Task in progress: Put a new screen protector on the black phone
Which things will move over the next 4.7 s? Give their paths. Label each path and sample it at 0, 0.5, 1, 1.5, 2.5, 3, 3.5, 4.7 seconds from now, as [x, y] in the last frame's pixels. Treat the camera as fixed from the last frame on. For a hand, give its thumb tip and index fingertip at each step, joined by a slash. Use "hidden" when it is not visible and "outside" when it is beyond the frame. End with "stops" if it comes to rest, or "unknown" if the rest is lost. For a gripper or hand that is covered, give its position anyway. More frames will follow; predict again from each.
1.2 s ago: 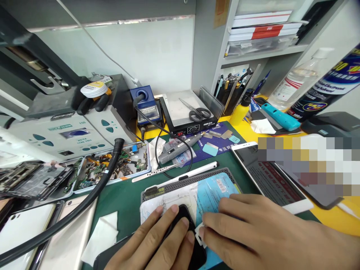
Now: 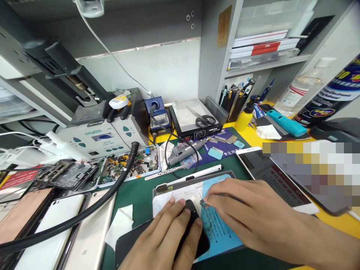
black phone: [163, 238] [166, 241] [171, 248] [184, 231] hidden hidden [179, 216] [180, 215]
razor blade: [204, 205] [205, 204] [209, 203] [217, 202] hidden hidden [212, 232] [212, 229]
left hand: [183, 245]/[201, 222] [190, 251]/[204, 226] outside/[183, 231] [163, 250]/[208, 229] unknown
right hand: [222, 203]/[208, 206] [219, 203]/[209, 207] [222, 204]/[211, 206] [223, 201]/[215, 208] [230, 223]/[218, 232] [234, 232]/[223, 241] [223, 229]/[219, 236] [217, 230]/[221, 232]

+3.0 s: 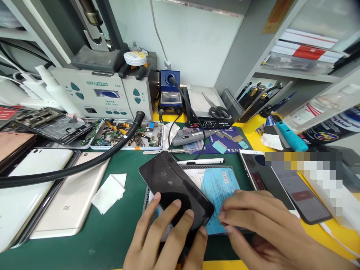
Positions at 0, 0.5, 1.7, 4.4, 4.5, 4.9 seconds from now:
right hand: [233, 220]/[224, 225] [223, 215]/[219, 220] [217, 215]/[220, 217] [214, 216]/[205, 214] [214, 218]/[206, 216] [215, 222]/[204, 220]

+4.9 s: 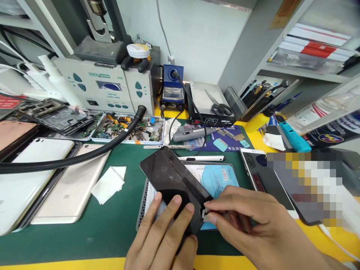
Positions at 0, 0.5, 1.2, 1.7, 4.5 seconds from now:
black phone: [175, 187] [175, 189] [178, 200] [188, 210] [188, 210]
razor blade: [205, 214] [205, 215] [222, 220] [243, 231] [249, 190]
left hand: [182, 236]/[192, 242] [177, 242]/[192, 243] [198, 237]/[201, 229] [251, 239]/[220, 246] unknown
right hand: [212, 216]/[202, 214] [208, 217]/[199, 213] [225, 217]/[214, 215] [251, 230]/[233, 224] [271, 192]/[252, 189]

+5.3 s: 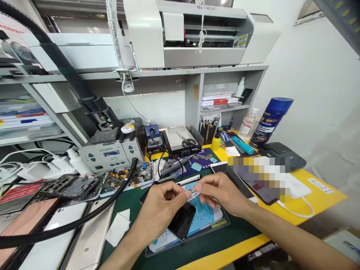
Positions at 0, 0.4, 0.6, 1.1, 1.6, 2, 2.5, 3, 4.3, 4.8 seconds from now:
razor blade: [193, 193] [191, 194] [190, 194] [192, 194] [191, 194] [190, 193] [190, 193] [190, 193] [204, 161] [210, 153]
left hand: [193, 190]/[185, 201] [188, 190]/[182, 205] [187, 187]/[181, 202] [188, 191]/[185, 202] [189, 197]/[184, 198] [187, 193]/[182, 199] [187, 194]/[183, 197] [184, 185]/[182, 200] [145, 175]/[135, 199] [151, 172]/[145, 187]
right hand: [194, 186]/[199, 199] [193, 188]/[201, 201] [194, 185]/[198, 198] [194, 186]/[200, 201] [193, 187]/[200, 201] [193, 188]/[200, 203] [193, 187]/[201, 202] [193, 189]/[202, 204] [208, 158]/[209, 169] [212, 151]/[215, 156]

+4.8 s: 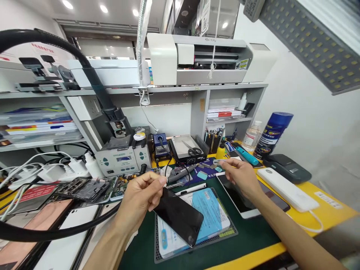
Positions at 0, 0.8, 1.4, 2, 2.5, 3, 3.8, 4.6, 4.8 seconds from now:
black phone: [178, 214] [178, 214] [178, 214] [178, 214] [178, 214] [178, 214] [177, 215] [172, 180] [169, 179]
white-framed phone with dark screen: [237, 194] [237, 194] [234, 191] [225, 183] [226, 182] [229, 181] stops
left hand: [166, 176]/[159, 190] [166, 179]/[154, 194] [173, 188]/[169, 198] [173, 189]/[170, 195] [170, 189]/[165, 200] [168, 192]/[168, 198] [171, 201]/[159, 191] [163, 163]/[167, 166] [175, 172]/[180, 169]
right hand: [219, 160]/[221, 165] [210, 165]/[211, 160] [230, 194]/[232, 185] [223, 186]/[225, 178] [222, 184]/[224, 177] [216, 167]/[219, 162] [193, 184]/[199, 197] [192, 185]/[195, 200] [188, 185]/[187, 204]

